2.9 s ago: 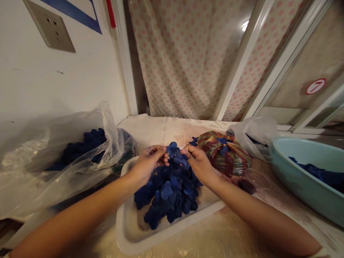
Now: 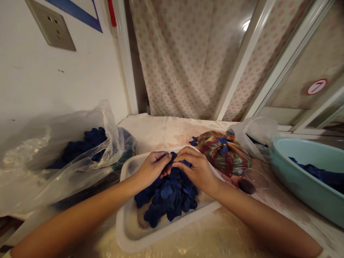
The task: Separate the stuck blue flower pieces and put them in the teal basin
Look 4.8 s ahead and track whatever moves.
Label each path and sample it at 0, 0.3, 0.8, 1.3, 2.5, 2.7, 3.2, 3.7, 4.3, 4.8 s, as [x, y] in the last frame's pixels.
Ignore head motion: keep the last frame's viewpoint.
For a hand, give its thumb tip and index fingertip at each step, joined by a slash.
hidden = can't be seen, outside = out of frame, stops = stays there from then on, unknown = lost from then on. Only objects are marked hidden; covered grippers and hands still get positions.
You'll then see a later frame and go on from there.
stack of blue fabric flowers: [173, 157] [175, 153] [170, 150] [174, 151] [175, 153] [174, 152] [176, 155] [173, 153] stops
left hand: [175, 155]/[172, 167] [176, 152]/[171, 163] [173, 149]/[168, 161] [174, 153]/[170, 166] [180, 157]/[176, 165] [179, 155]/[173, 163] [179, 158]/[175, 166] [173, 155]/[169, 162] [172, 156]/[167, 160] [172, 155]/[166, 160]
right hand: [173, 164]/[172, 165] [182, 148]/[183, 154] [175, 163]/[170, 153] [177, 159]/[176, 160] [178, 159]/[181, 164] [178, 157]/[179, 161] [183, 151]/[184, 161] [189, 142]/[195, 145] [190, 143]/[192, 149] [190, 145]/[191, 147]

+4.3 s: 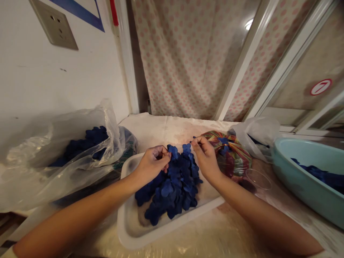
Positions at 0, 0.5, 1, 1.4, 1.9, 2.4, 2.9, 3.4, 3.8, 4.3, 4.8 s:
stack of blue fabric flowers: [173, 151] [172, 151] [172, 150] [174, 150] [171, 149] [170, 151] [173, 153] [174, 155] [174, 149] [174, 151] [179, 152]
left hand: [173, 155]/[167, 159] [173, 155]/[167, 159] [173, 154]/[165, 159] [174, 153]/[168, 161] [171, 151]/[164, 160] [170, 150]/[164, 160] [176, 157]/[170, 165] [174, 158]/[173, 165] [171, 150]/[168, 156] [175, 152]/[171, 159] [177, 154]/[175, 163]

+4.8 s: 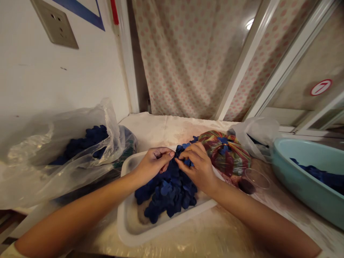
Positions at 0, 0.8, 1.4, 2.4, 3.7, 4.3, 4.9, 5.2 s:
left hand: [177, 153]/[174, 162] [177, 156]/[176, 159] [176, 155]/[173, 161] [178, 157]/[175, 160] [177, 154]/[173, 164] [177, 156]/[173, 164] [171, 157]/[168, 163] [173, 158]/[171, 164]
right hand: [178, 158]/[178, 160] [182, 147]/[181, 155] [175, 156]/[180, 151] [187, 151]/[184, 165] [178, 156]/[178, 158] [177, 156]/[181, 157] [186, 143]/[187, 152] [182, 147]/[185, 153]

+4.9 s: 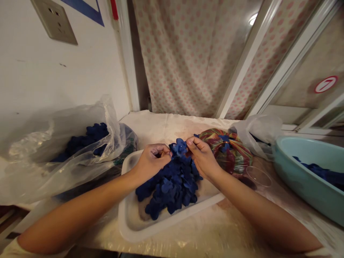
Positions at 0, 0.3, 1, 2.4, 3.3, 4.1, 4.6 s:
left hand: [172, 155]/[168, 161] [174, 156]/[172, 161] [175, 154]/[171, 160] [174, 148]/[170, 157] [178, 156]/[177, 164] [173, 155]/[174, 158] [176, 153]/[177, 159]
right hand: [187, 141]/[187, 149] [183, 144]/[186, 151] [177, 154]/[181, 151] [184, 145]/[190, 140] [180, 151]/[184, 159] [183, 149]/[185, 148] [177, 154]/[178, 153]

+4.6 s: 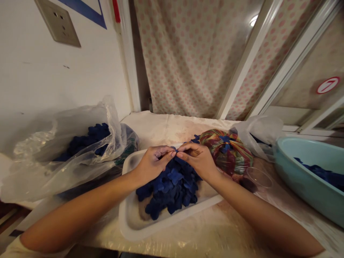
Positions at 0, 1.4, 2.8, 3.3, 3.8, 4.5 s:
stack of blue fabric flowers: [176, 152] [183, 148] [183, 150] [177, 154] hidden hidden
left hand: [176, 153]/[177, 159] [175, 152]/[175, 159] [178, 153]/[172, 160] [175, 149]/[169, 156] [172, 157]/[172, 161] unknown
right hand: [177, 154]/[178, 153] [191, 139]/[192, 146] [188, 142]/[187, 151] [186, 144]/[179, 150] [181, 147]/[186, 159] [176, 151]/[175, 155]

